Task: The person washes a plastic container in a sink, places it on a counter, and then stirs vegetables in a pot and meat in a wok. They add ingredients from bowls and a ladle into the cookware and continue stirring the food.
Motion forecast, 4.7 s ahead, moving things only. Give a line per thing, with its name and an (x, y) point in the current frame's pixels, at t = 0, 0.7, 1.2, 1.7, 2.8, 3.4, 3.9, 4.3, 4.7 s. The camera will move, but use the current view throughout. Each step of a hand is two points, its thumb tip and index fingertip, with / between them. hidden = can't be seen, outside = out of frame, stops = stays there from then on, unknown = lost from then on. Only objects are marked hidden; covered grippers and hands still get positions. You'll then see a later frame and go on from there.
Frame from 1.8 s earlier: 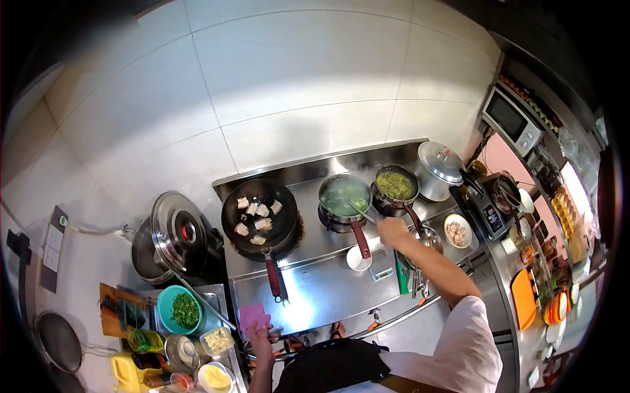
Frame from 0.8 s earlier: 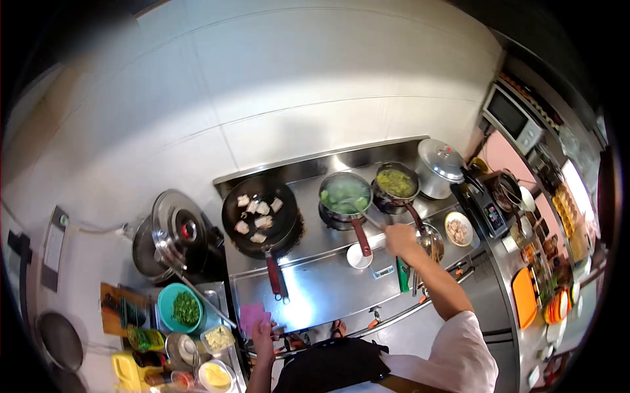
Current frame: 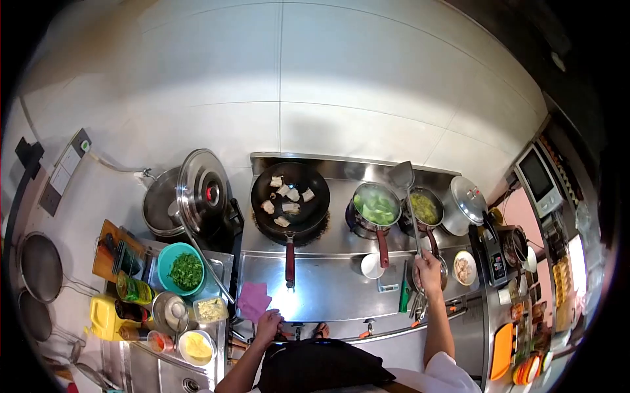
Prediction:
long metal spatula: (412, 216) (321, 221) (294, 220) (296, 226) (301, 226) (307, 223) (302, 214) (308, 226) (318, 209)
left hand: (279, 314)/(279, 309) (270, 319)/(269, 314) stops
right hand: (416, 257)/(415, 249) (346, 215)/(348, 217) (303, 237)/(302, 239) (326, 255)/(323, 246) (333, 245)/(329, 238) (333, 246)/(331, 240) (323, 235)/(322, 228) (337, 247)/(334, 238) (335, 233)/(336, 229)

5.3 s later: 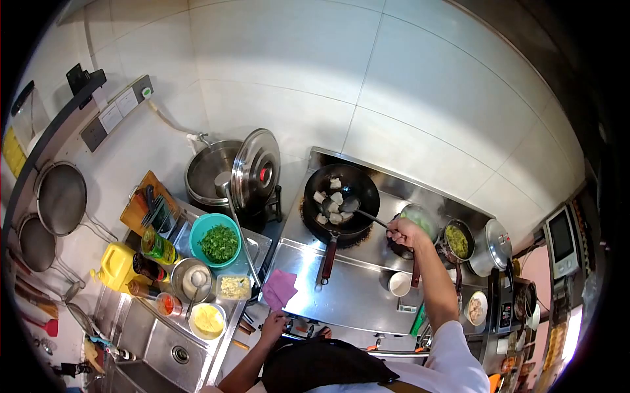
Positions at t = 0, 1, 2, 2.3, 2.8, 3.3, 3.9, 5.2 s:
long metal spatula: (370, 217) (361, 222) (355, 214) (376, 219) (369, 235) (364, 229) (369, 226) (364, 219)
right hand: (389, 226)/(390, 227) (370, 254)/(372, 240) (367, 230)/(368, 231) (390, 248)/(386, 242) (394, 260)/(387, 246) (389, 256)/(382, 242) (388, 253)/(383, 241) (382, 241)/(380, 233)

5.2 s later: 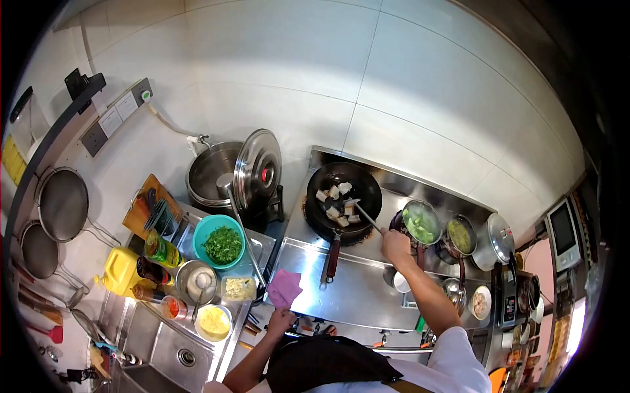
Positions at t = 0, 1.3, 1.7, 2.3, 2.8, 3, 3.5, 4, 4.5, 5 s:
long metal spatula: (367, 216) (362, 214) (368, 228) (367, 226) (370, 232) (372, 234) (389, 234) (388, 245) (380, 249) (385, 245)
left hand: (292, 311)/(290, 307) (289, 313)/(289, 309) (301, 307)/(301, 303) (301, 311)/(300, 306) (302, 309)/(302, 304) (310, 299)/(310, 296) (346, 241)/(345, 247) (357, 227)/(352, 232) (338, 262)/(334, 263) (328, 269)/(324, 264)
right hand: (386, 238)/(383, 230) (381, 241)/(377, 229) (389, 253)/(385, 243) (384, 252)/(383, 240) (395, 257)/(391, 247) (393, 259)/(390, 248) (404, 273)/(408, 263) (401, 282)/(404, 274) (389, 287)/(392, 279) (391, 286)/(394, 277)

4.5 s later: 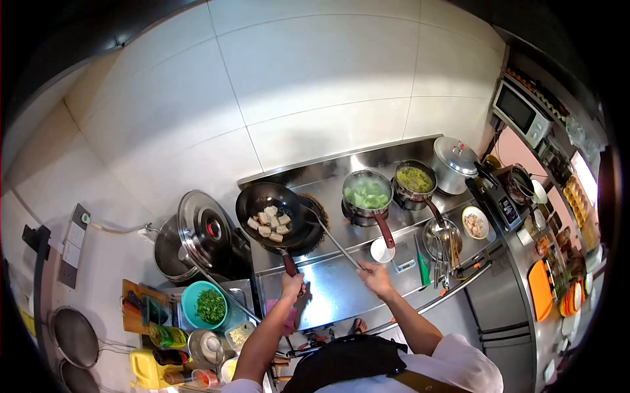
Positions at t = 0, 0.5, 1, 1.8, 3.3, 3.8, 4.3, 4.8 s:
long metal spatula: (334, 240) (335, 235) (327, 237) (302, 227) (300, 248) stops
black wok with red handle: (271, 214) (283, 208) (287, 209) (280, 207) (285, 212) stops
pair of wooden chopsticks: hidden hidden hidden hidden (448, 248) (448, 248) (458, 251) (421, 192)
left hand: (303, 271)/(300, 274) (303, 280)/(298, 278) (298, 284)/(293, 283) (284, 258)/(279, 261) (364, 317)/(362, 316) (364, 340)/(361, 340) (372, 327)/(371, 327) (388, 331)/(387, 331)
right hand: (358, 270)/(358, 261) (356, 270)/(357, 259) (345, 272)/(346, 260) (318, 253)/(315, 240) (441, 308)/(438, 311) (451, 259)/(452, 264) (464, 257)/(464, 260) (440, 194)/(438, 196)

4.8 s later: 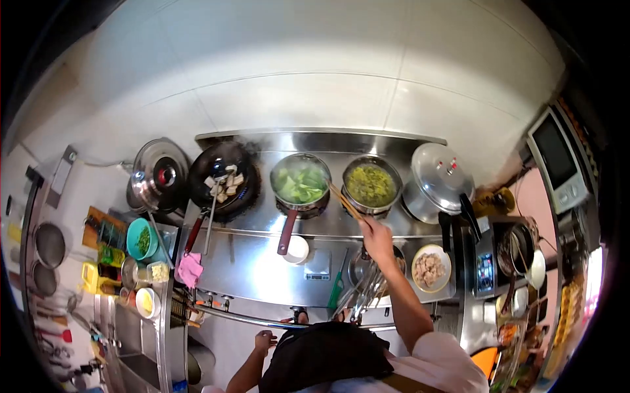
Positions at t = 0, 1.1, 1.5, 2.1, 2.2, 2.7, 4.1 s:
pair of wooden chopsticks: (348, 206) (310, 179) (304, 185) (323, 174) (321, 185) (308, 184) (304, 196)
left hand: (270, 330)/(272, 330) (255, 337)/(256, 336) (258, 345)/(260, 344) (257, 338)/(259, 337) stops
right hand: (362, 221)/(364, 222) (311, 175)/(317, 175) (305, 176)/(310, 176) (325, 172)/(332, 171) (325, 177)/(332, 176) (312, 182)/(316, 183) (311, 193)/(315, 192)

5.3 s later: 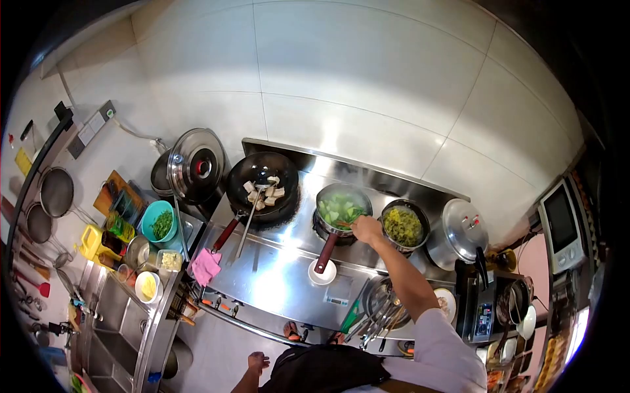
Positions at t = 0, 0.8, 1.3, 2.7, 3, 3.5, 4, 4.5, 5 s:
pair of wooden chopsticks: (345, 225) (359, 220) (349, 211) (358, 207) (353, 216) (355, 222) (419, 218) (412, 233) (415, 221)
right hand: (354, 224)/(358, 224) (368, 220)/(372, 220) (361, 213)/(366, 214) (367, 209)/(371, 211) (358, 219)/(362, 219) (364, 223)/(367, 224) (425, 222)/(428, 223) (421, 232)/(422, 230) (418, 235)/(419, 235)

